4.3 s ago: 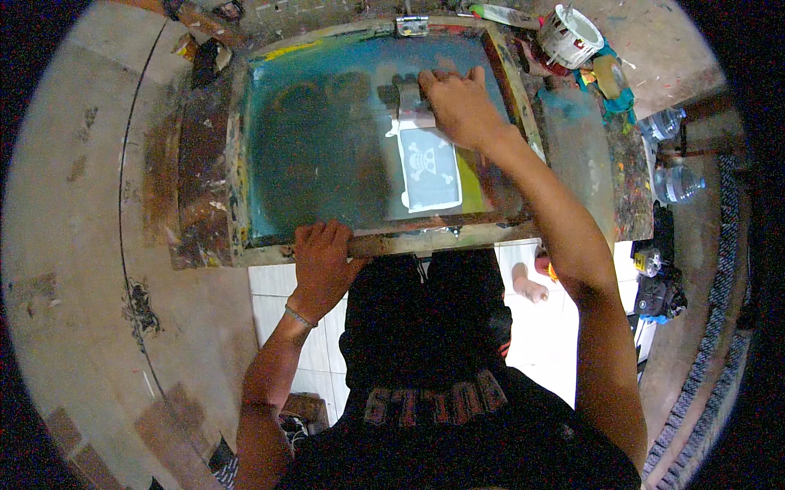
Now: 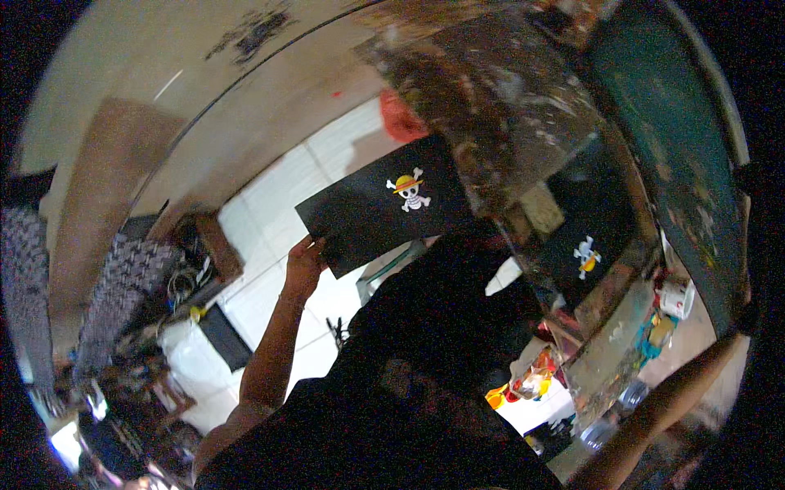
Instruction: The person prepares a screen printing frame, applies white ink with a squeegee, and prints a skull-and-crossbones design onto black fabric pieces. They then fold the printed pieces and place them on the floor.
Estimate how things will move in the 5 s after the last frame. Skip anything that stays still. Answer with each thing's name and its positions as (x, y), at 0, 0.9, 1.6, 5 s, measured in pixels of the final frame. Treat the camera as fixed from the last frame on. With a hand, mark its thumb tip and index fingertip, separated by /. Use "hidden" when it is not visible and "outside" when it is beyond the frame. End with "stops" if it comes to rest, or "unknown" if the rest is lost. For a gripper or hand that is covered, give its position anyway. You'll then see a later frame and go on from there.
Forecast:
black fabric piece with skull print: (386, 206) (241, 242) (254, 236) (254, 236)
translucent plastic sheet with skull mark: (613, 343) (613, 343) (613, 343) (590, 298)
left hand: (335, 244)/(334, 234) (265, 271)/(262, 272) (338, 208)/(338, 203) (601, 301)/(608, 288)

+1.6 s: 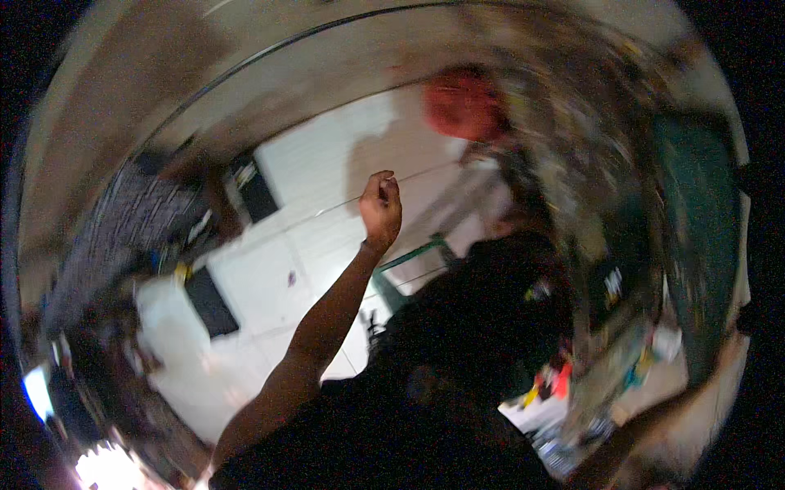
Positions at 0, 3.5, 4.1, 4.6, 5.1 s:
wooden screen printing frame with teal mesh: (699, 239) (705, 257) (621, 255) stops
translucent plastic sheet with skull mark: (607, 367) (594, 320) (605, 373) stops
left hand: (392, 186)/(391, 180) (622, 329)/(626, 319) (557, 265)/(577, 249) stops
right hand: (739, 311)/(739, 298) (735, 274)/(736, 283) (581, 319)/(601, 313) (588, 313)/(604, 305) (606, 307)/(614, 299)

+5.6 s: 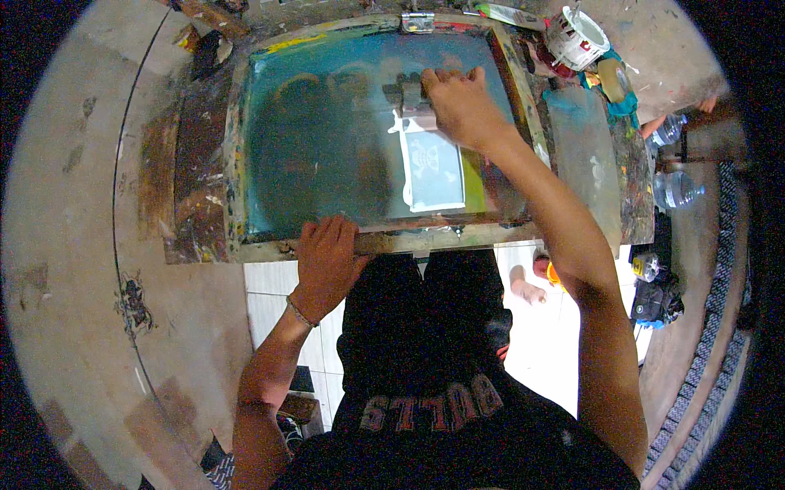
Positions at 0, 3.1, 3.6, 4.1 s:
wooden screen printing frame with teal mesh: (383, 137) outside outside outside
black fabric piece with skull print: hidden (281, 197) (303, 324) (298, 370)
left hand: (367, 257)/(355, 230) (295, 276)/(300, 270) (319, 378)/(318, 372) (323, 376)/(323, 379)

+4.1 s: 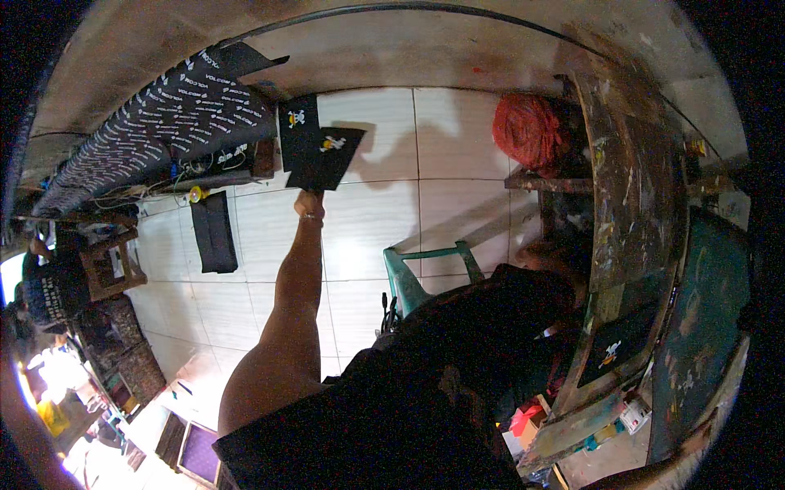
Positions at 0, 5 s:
wooden screen printing frame with teal mesh: (699, 331) (698, 370)
black fabric piece with skull print: (325, 159) (600, 361)
translucent plastic sheet with skull mark: (577, 426) (597, 409)
left hand: (322, 193)/(315, 191) (617, 409)/(615, 398)

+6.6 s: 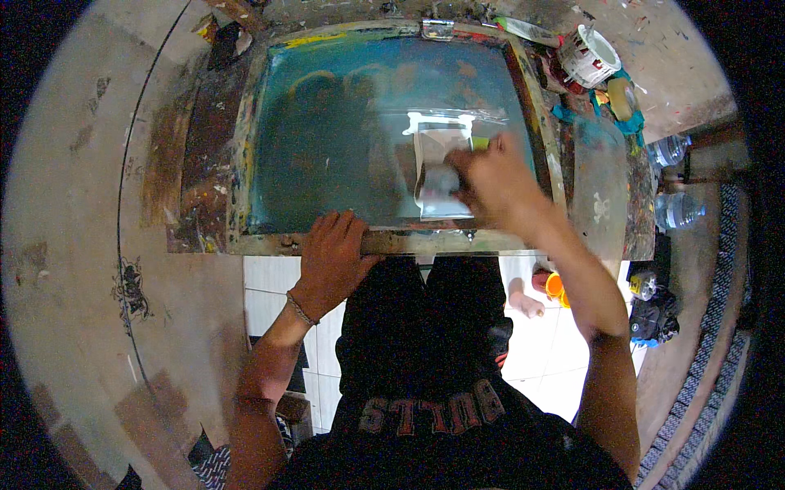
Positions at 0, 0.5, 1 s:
small squeegee: (446, 178) (432, 105) (458, 173)
right hand: (467, 192)/(462, 170) (445, 120)/(448, 109) (477, 179)/(472, 165)

